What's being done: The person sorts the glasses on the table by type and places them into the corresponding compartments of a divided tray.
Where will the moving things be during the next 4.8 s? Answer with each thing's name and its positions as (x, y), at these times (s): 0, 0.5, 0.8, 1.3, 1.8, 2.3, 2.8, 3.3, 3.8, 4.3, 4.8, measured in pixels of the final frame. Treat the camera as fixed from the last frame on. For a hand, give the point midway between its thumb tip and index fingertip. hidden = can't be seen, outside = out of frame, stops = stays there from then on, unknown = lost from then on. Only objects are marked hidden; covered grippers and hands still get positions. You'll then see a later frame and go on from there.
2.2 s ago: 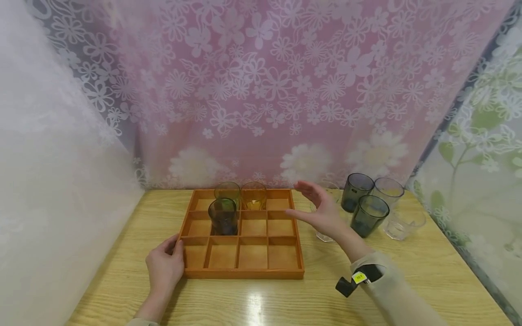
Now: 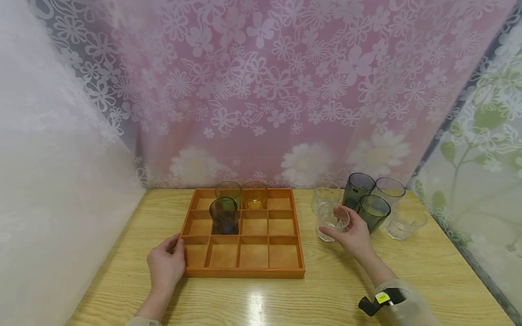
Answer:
clear pinkish faceted glass: (331, 222) (334, 223) (336, 222) (333, 221) (319, 221) (295, 226) (270, 226) (248, 232) (230, 237) (223, 240) (220, 246)
right hand: (334, 216) (336, 215) (337, 214) (334, 212) (320, 216) (295, 222) (270, 223) (247, 230) (230, 236) (222, 240) (220, 244)

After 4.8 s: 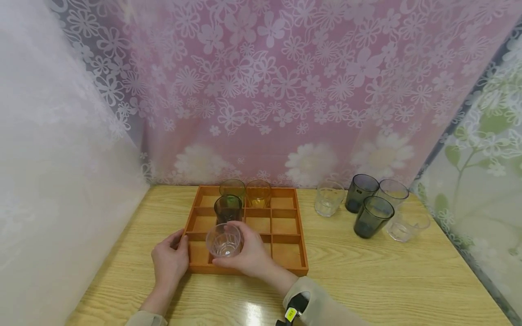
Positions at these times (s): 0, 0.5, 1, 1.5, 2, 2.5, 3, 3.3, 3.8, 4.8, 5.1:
right hand: (225, 241) (229, 243) (233, 242) (256, 239) (287, 231) (325, 223) (360, 210) (379, 207) (390, 207) (372, 210) (373, 210)

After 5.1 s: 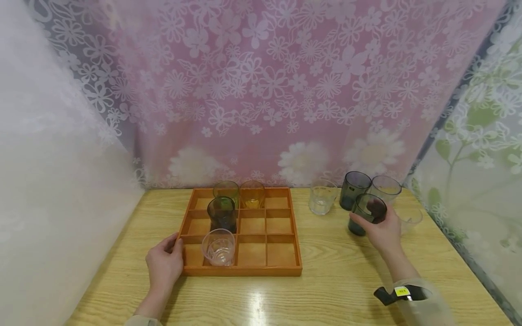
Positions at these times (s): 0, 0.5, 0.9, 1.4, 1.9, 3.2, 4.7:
tall dark green glass: (366, 214) (362, 210) (344, 203) (311, 200) (284, 201) (253, 208) (253, 213)
right hand: (365, 207) (358, 206) (341, 198) (309, 195) (280, 197) (251, 203) (256, 210)

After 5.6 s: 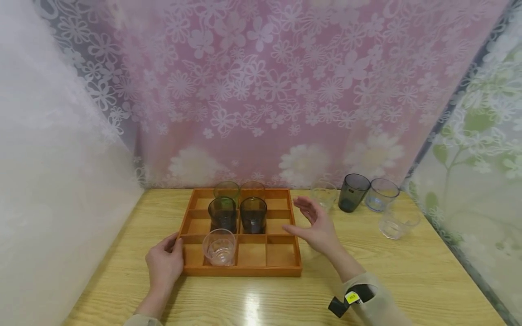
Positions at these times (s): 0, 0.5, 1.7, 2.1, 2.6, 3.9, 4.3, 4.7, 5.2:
clear pinkish faceted glass: (399, 222) (399, 222) (399, 222) (399, 222) (400, 221) (389, 215) (375, 216) (356, 216) (331, 216)
right hand: (296, 212) (324, 215) (410, 211) (414, 213) (408, 212) (394, 203) (378, 206) (355, 208) (330, 209)

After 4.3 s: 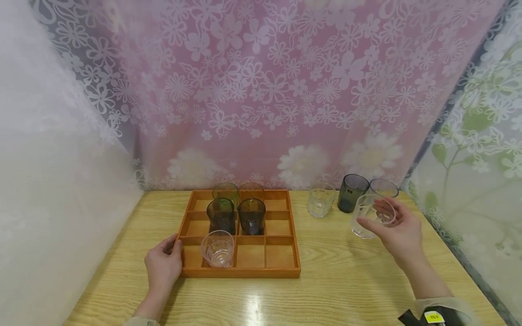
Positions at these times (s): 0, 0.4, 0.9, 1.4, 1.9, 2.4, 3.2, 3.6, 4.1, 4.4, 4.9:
clear pinkish faceted glass: (373, 216) (354, 216) (328, 217) (298, 223) (270, 232) (253, 239) (251, 247) stops
right hand: (376, 206) (353, 208) (328, 210) (298, 216) (270, 228) (254, 236) (251, 244) (252, 245) (255, 245) (262, 245) (291, 234)

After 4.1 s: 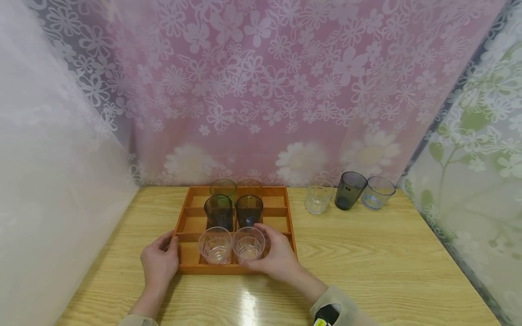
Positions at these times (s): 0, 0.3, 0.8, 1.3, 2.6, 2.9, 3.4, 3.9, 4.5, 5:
clear yellowish textured glass: (318, 197) (318, 197) (318, 197) (318, 197) (318, 195) (318, 196) (320, 199) (317, 205) (306, 216) (290, 229)
right hand: (253, 242) (261, 242) (290, 231) (319, 217) (321, 194) (321, 193) (321, 197) (316, 203) (304, 215) (291, 229)

